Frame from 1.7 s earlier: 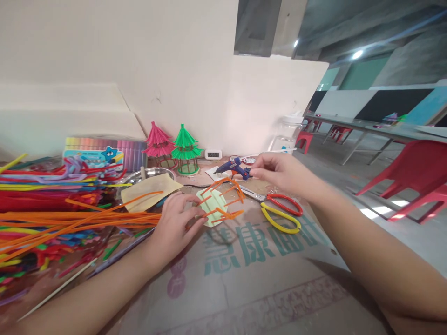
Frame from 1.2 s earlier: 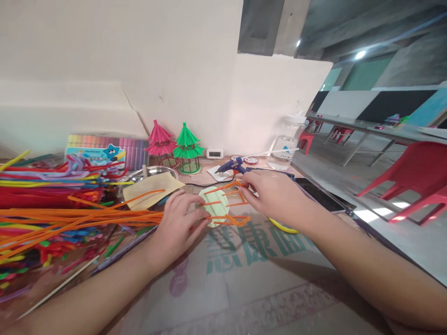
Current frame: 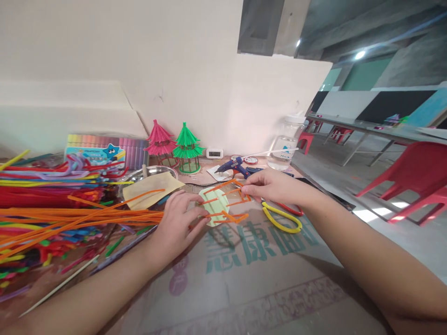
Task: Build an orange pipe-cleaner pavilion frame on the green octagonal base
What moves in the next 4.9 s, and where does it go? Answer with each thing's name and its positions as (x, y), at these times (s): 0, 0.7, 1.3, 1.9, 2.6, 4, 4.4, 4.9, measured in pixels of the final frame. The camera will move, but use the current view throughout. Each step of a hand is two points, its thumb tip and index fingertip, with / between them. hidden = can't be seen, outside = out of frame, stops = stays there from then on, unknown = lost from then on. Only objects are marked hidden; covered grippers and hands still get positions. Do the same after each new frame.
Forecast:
right hand: (240, 191)/(251, 201) (248, 170)/(253, 181) (236, 192)/(246, 185) (248, 187)/(242, 181) (248, 177)/(253, 184) (238, 179)/(247, 189) (263, 148)/(272, 164) (229, 195)/(224, 193)

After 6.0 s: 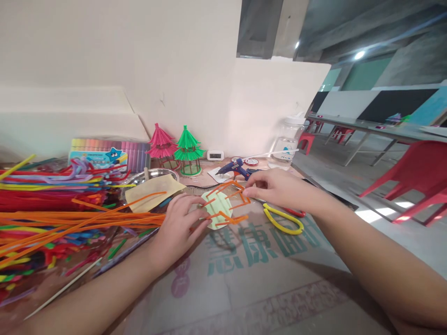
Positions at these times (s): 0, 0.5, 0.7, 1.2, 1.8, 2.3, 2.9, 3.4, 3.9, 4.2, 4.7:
left hand: (207, 219)/(209, 217) (207, 220)/(209, 218) (207, 219)/(209, 217) (207, 219)/(208, 217) (208, 219)/(208, 218) (208, 219)/(208, 219) (207, 219)/(208, 217) (207, 218)/(206, 217) (208, 218)/(207, 217) (209, 217)/(206, 212) (229, 241)/(227, 229)
right hand: (242, 192)/(249, 195) (245, 188)/(252, 198) (245, 179)/(248, 190) (252, 180)/(250, 183) (240, 197)/(232, 202) (244, 193)/(246, 200) (270, 156)/(272, 168) (249, 178)/(257, 178) (260, 206)/(251, 206) (254, 210)/(258, 213) (237, 229)/(231, 233)

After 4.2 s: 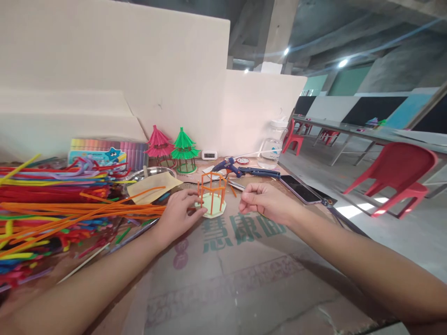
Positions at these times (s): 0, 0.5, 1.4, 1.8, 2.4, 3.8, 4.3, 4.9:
left hand: (204, 208)/(201, 205) (221, 224)/(219, 215) (219, 223)/(220, 222) (220, 224)/(221, 221) (212, 220)/(212, 229) (191, 198)/(201, 198) (208, 193)/(198, 160) (207, 194)/(202, 166)
right hand: (240, 196)/(244, 200) (227, 213)/(222, 218) (223, 221)/(215, 220) (224, 218)/(211, 215) (222, 219)/(213, 223) (246, 187)/(247, 192) (249, 186)/(245, 180) (241, 190)/(230, 190)

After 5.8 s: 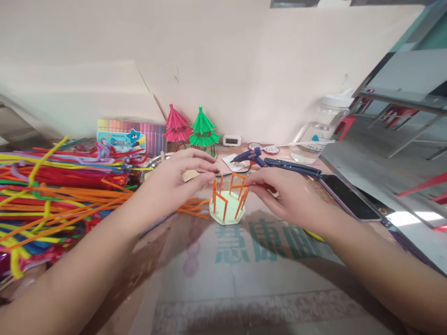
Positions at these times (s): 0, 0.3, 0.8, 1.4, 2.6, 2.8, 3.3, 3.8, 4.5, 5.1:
short orange pipe-cleaner piece: (239, 187) (237, 193) (236, 196) (234, 197) (233, 199) stops
left hand: (215, 174)/(219, 171) (231, 192)/(233, 192) (227, 196)/(232, 194) (224, 195)/(235, 193) (224, 196)/(233, 195) (224, 195)/(236, 195) (231, 199)/(230, 202) (224, 195)/(230, 196) (230, 200)/(231, 201) (230, 200)/(230, 202)
right hand: (252, 187)/(247, 187) (249, 197)/(240, 194) (252, 196)/(245, 197) (251, 197)/(243, 197) (248, 200)/(242, 202) (248, 199)/(241, 202) (250, 202)/(244, 202) (249, 201)/(244, 201) stops

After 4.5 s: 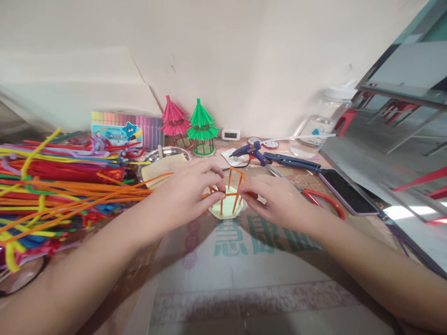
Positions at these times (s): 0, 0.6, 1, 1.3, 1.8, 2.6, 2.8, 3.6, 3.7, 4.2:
short orange pipe-cleaner piece: (232, 194) (232, 195) (232, 195) (233, 190) (249, 177) (239, 146) (234, 140) (206, 128) (209, 131) (223, 169)
scissors with red and yellow handles: (307, 194) (307, 194) (307, 194) (307, 194) (307, 194) (307, 194) (299, 194) (300, 211) (288, 218) (258, 217)
left hand: (227, 193)/(229, 195) (227, 193)/(228, 196) (227, 193)/(227, 195) (233, 193)/(242, 185) (244, 210)/(272, 182) (221, 161)/(214, 173) (215, 153)/(208, 162) (195, 139)/(192, 153) (198, 141)/(195, 155) (222, 175)/(219, 184)
right hand: (245, 195)/(242, 198) (244, 195)/(242, 197) (243, 195)/(242, 197) (246, 190)/(244, 193) (258, 181)/(255, 184) (288, 176)/(280, 171) (294, 201)/(284, 185) (288, 221)/(274, 200) (280, 222)/(264, 202) (251, 222)/(230, 198)

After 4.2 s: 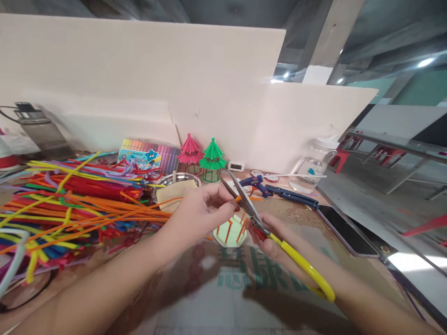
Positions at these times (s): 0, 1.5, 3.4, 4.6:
short orange pipe-cleaner piece: (238, 199) (224, 182) (232, 218) (238, 223)
scissors with red and yellow handles: (269, 234) (285, 229) (287, 247) (287, 247)
blue hot glue gun: (254, 182) (254, 182) (285, 218) (283, 226)
left hand: (237, 204)/(234, 211) (224, 187)/(223, 185) (230, 217)/(231, 216) (232, 217)/(230, 222)
right hand: (261, 245)/(241, 224) (285, 230)/(280, 223) (275, 229)/(275, 235) (267, 237)/(275, 241)

